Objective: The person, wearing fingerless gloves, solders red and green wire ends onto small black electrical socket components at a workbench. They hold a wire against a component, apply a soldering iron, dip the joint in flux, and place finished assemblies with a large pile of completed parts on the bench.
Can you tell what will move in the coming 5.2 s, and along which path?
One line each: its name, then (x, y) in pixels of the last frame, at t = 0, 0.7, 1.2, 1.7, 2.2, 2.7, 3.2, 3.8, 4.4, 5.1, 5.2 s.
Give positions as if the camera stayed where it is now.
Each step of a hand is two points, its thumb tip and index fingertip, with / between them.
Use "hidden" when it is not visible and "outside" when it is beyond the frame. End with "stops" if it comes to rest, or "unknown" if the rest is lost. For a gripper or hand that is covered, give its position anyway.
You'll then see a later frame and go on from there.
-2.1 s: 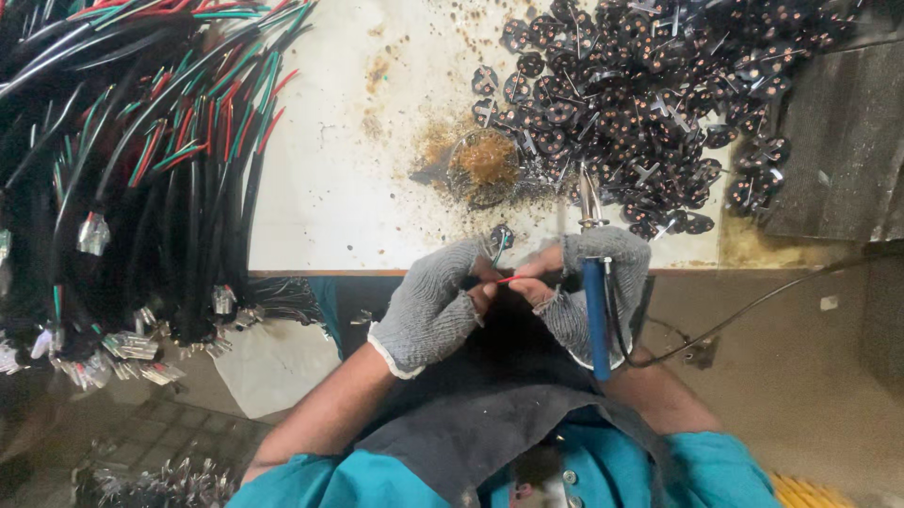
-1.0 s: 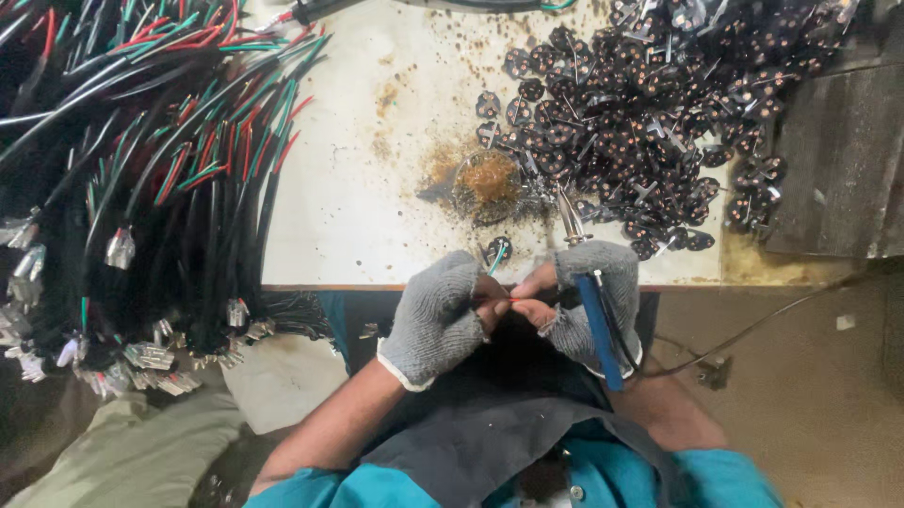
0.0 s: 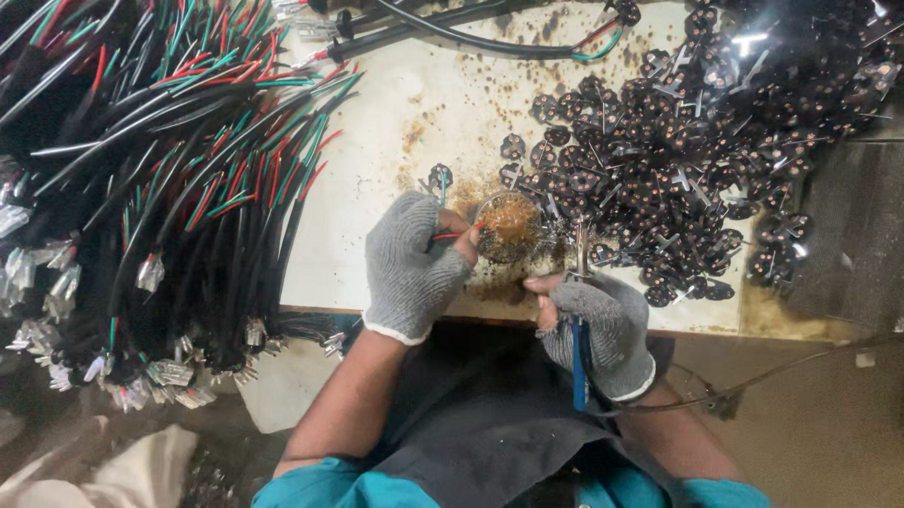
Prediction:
blue-handled soldering iron: (581, 317) (581, 318) (592, 333) (610, 326) (564, 316) (563, 324) (558, 327) (569, 375) stops
black cable with red and green wires and attached socket: (431, 240) (434, 238) (494, 329) (517, 337) (495, 306) (497, 308) stops
left hand: (474, 233)/(458, 234) (476, 233)/(459, 234) (502, 360)/(481, 350) (523, 381)/(508, 365) (488, 321)/(492, 305) (493, 315)/(496, 298) (500, 303)/(494, 298) (504, 308)/(498, 301) stops
right hand: (550, 298)/(543, 289) (547, 294)/(549, 298) (535, 311)/(543, 296) (540, 318)/(556, 307) (520, 307)/(532, 303) (524, 308)/(527, 301) (524, 328)/(531, 300) (547, 370)/(543, 342) (543, 368)/(533, 332) (556, 368)/(549, 346) (551, 361)/(548, 349)

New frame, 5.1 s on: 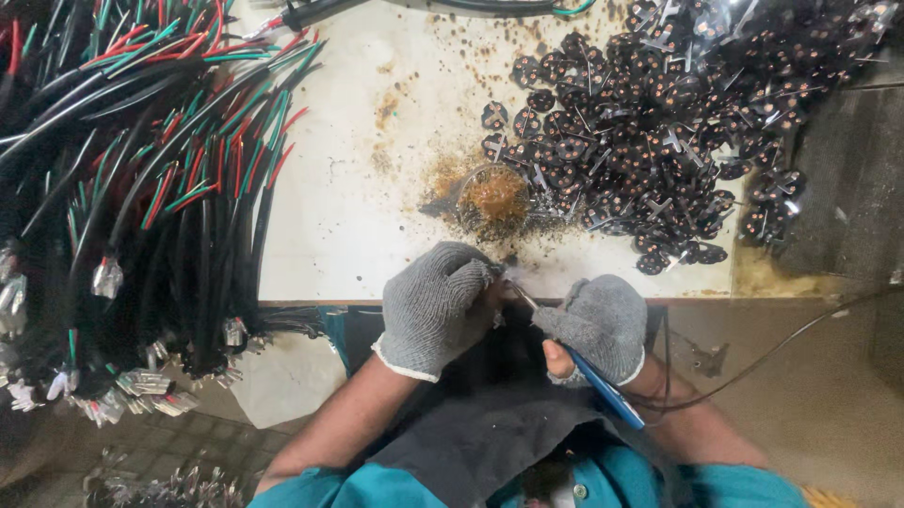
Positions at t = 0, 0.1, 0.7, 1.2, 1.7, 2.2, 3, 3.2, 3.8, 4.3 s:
blue-handled soldering iron: (569, 350) (564, 353) (565, 349) (579, 345) (586, 305) (566, 287) (559, 286) (562, 279) (550, 290) hidden
black cable with red and green wires and attached socket: (490, 288) (490, 288) (490, 287) (492, 285) (494, 274) (498, 279) (495, 272) (497, 270) (432, 284) hidden
left hand: (495, 287)/(489, 279) (494, 289)/(488, 280) (495, 289)/(488, 281) (492, 286)/(487, 282) (490, 287)/(482, 280) (490, 284)/(482, 279) (488, 270)/(482, 268) (490, 269)/(483, 267) (457, 300)/(447, 272) (730, 392)/(882, 304)
right hand: (547, 342)/(539, 320) (541, 335)/(538, 323) (544, 344)/(535, 323) (550, 335)/(556, 324) (550, 293)/(555, 283) (517, 283)/(512, 270) (514, 269)/(513, 263) (512, 263)/(514, 259) (508, 272)/(506, 260) (525, 274)/(524, 264)

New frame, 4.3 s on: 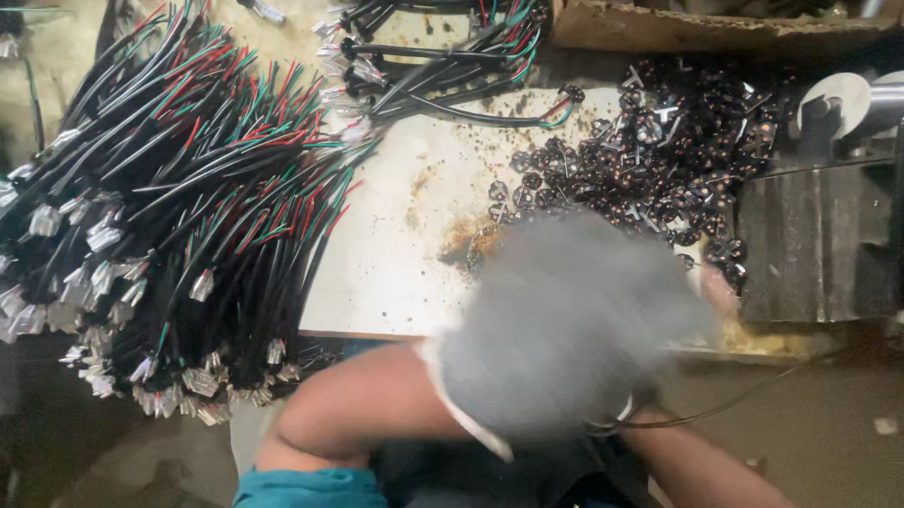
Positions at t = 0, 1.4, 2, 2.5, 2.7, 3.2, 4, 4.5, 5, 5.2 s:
blue-handled soldering iron: hidden (642, 320) (576, 350) (588, 362) (579, 360) (582, 326) (563, 322) (563, 323) (619, 346) (567, 355)
small round black socket: hidden (562, 295) (514, 336) (508, 345) (511, 337) (520, 318) (514, 311) stops
black cable with loose red and green wire ends: hidden hidden hidden hidden hidden hidden (219, 259) (264, 279) (498, 355) (493, 353)
left hand: (651, 363)/(713, 278) (516, 371)/(522, 320) (503, 363)/(523, 337) (515, 357)/(501, 342) (488, 350)/(490, 341) (503, 352)/(500, 344) (226, 261)/(204, 251) (252, 302)/(257, 303) (470, 368)/(475, 367) (501, 373)/(507, 353)
right hand: (527, 329)/(526, 319) (582, 291)/(605, 291) (522, 350)/(532, 351) (536, 358)/(533, 348) (543, 350)/(534, 335) (543, 319)/(537, 302) (516, 318)/(530, 296) (512, 316)/(529, 293) (543, 338)/(545, 334) (517, 341)/(521, 336)

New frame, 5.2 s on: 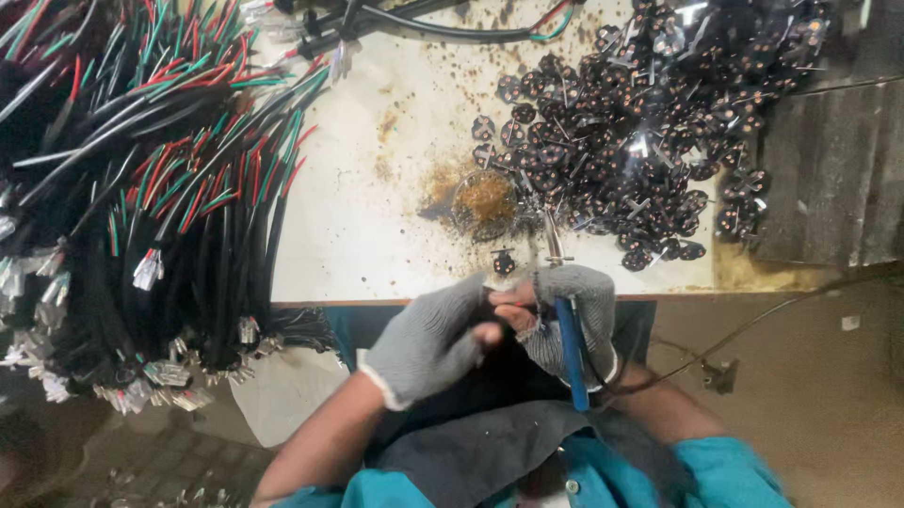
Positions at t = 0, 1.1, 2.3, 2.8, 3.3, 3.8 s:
blue-handled soldering iron: (564, 308) (581, 301) (560, 292) (548, 288) (587, 303) (556, 343)
black cable with loose red and green wire ends: (483, 310) (479, 299) (422, 233) (423, 236) (462, 290) (473, 287)
left hand: (493, 331)/(499, 308) (496, 303)/(487, 298) (454, 226)/(436, 226) (453, 231)/(440, 228) (477, 298)/(479, 286) (488, 290)/(481, 279)
right hand: (509, 297)/(513, 290) (506, 297)/(516, 285) (513, 268)/(543, 263) (501, 275)/(520, 267) (531, 317)/(538, 285) (525, 339)/(527, 313)

